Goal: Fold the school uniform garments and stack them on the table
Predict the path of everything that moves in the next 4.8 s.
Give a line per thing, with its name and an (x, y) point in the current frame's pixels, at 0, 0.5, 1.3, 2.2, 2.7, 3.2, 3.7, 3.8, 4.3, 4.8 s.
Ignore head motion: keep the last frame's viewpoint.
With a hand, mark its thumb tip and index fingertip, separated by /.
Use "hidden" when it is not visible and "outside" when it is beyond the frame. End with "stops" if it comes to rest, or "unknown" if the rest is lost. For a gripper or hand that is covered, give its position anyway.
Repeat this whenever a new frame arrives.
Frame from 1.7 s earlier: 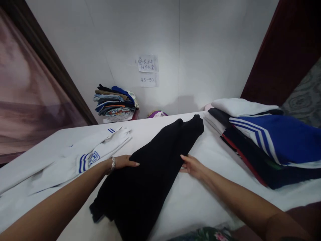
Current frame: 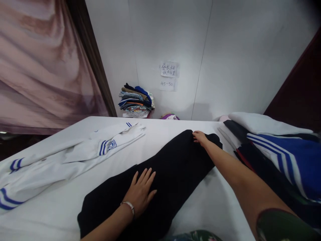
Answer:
black garment: (156, 184) (159, 180) (160, 178) (158, 176) (158, 178) (159, 176) (162, 172) (161, 173) (161, 173) (159, 176)
left hand: (154, 188)/(156, 172) (153, 190)/(158, 173) (153, 190)/(158, 174) (139, 168)/(139, 173) (136, 171)/(134, 177) (151, 187)/(153, 172) (161, 202)/(164, 179) (163, 206)/(166, 182) (160, 204)/(166, 193) (161, 203)/(167, 193)
right hand: (193, 133)/(193, 131) (194, 136)/(197, 132) (184, 140)/(183, 137) (190, 135)/(189, 135) (194, 138)/(191, 137) (201, 132)/(200, 129) unknown

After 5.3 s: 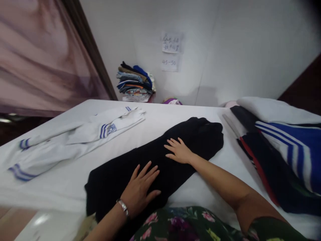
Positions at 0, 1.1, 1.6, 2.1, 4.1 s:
black garment: (153, 167) (180, 158) (179, 160) (180, 162) (157, 174)
left hand: (157, 192)/(160, 172) (94, 205)/(95, 205) (103, 198)/(97, 196) (102, 218)/(97, 221) (92, 207)/(108, 203)
right hand: (166, 154)/(164, 143) (170, 156)/(167, 148) (170, 164)/(164, 154) (160, 199)/(155, 189) (149, 169)/(148, 154)

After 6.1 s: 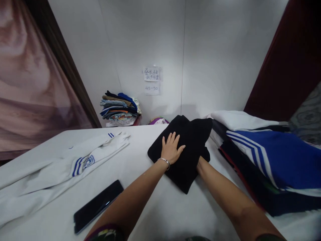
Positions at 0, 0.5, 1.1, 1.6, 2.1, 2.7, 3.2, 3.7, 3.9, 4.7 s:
black garment: (182, 151) (180, 152) (180, 153) (179, 152) (179, 152) (182, 155) (181, 155) (182, 156) (180, 166) (176, 172)
left hand: (184, 146)/(179, 135) (187, 145)/(182, 138) (187, 146)/(182, 140) (201, 167)/(199, 155) (195, 166)/(196, 161) (180, 142)/(178, 137) (177, 141)/(174, 139) unknown

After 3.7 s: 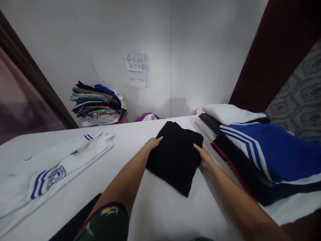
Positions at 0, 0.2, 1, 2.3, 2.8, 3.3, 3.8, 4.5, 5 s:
black garment: (176, 155) (174, 167) (171, 175) (174, 173) (164, 169) (162, 176) (163, 173) stops
right hand: (195, 145)/(196, 142) (195, 155)/(196, 149) (160, 148)/(159, 138) (184, 143)/(186, 140) (187, 156)/(188, 156) (180, 193)/(174, 172) (180, 194)/(173, 182) (180, 191)/(178, 173) (191, 185)/(183, 170)

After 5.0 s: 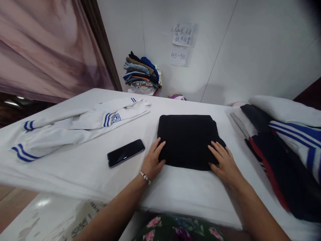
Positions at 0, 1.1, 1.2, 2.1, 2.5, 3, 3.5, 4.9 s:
left hand: (160, 159)/(166, 141) (158, 157)/(163, 140) (158, 157)/(164, 140) (158, 162)/(166, 144) (173, 117)/(171, 112) (170, 117)/(164, 121) (186, 130)/(180, 124) unknown
right hand: (212, 161)/(208, 146) (215, 161)/(211, 145) (212, 155)/(208, 139) (199, 123)/(203, 121) (201, 122)/(203, 121) (202, 122)/(204, 121) (202, 122)/(204, 121) (228, 149)/(225, 150)

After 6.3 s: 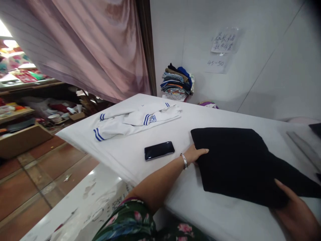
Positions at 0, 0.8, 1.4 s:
black garment: (241, 164) (236, 163) (229, 160)
left hand: (209, 151)/(205, 148) (199, 128)/(198, 129) (190, 127)/(190, 127)
right hand: (273, 181)/(269, 175) (271, 177)/(264, 173) (275, 175)/(261, 170)

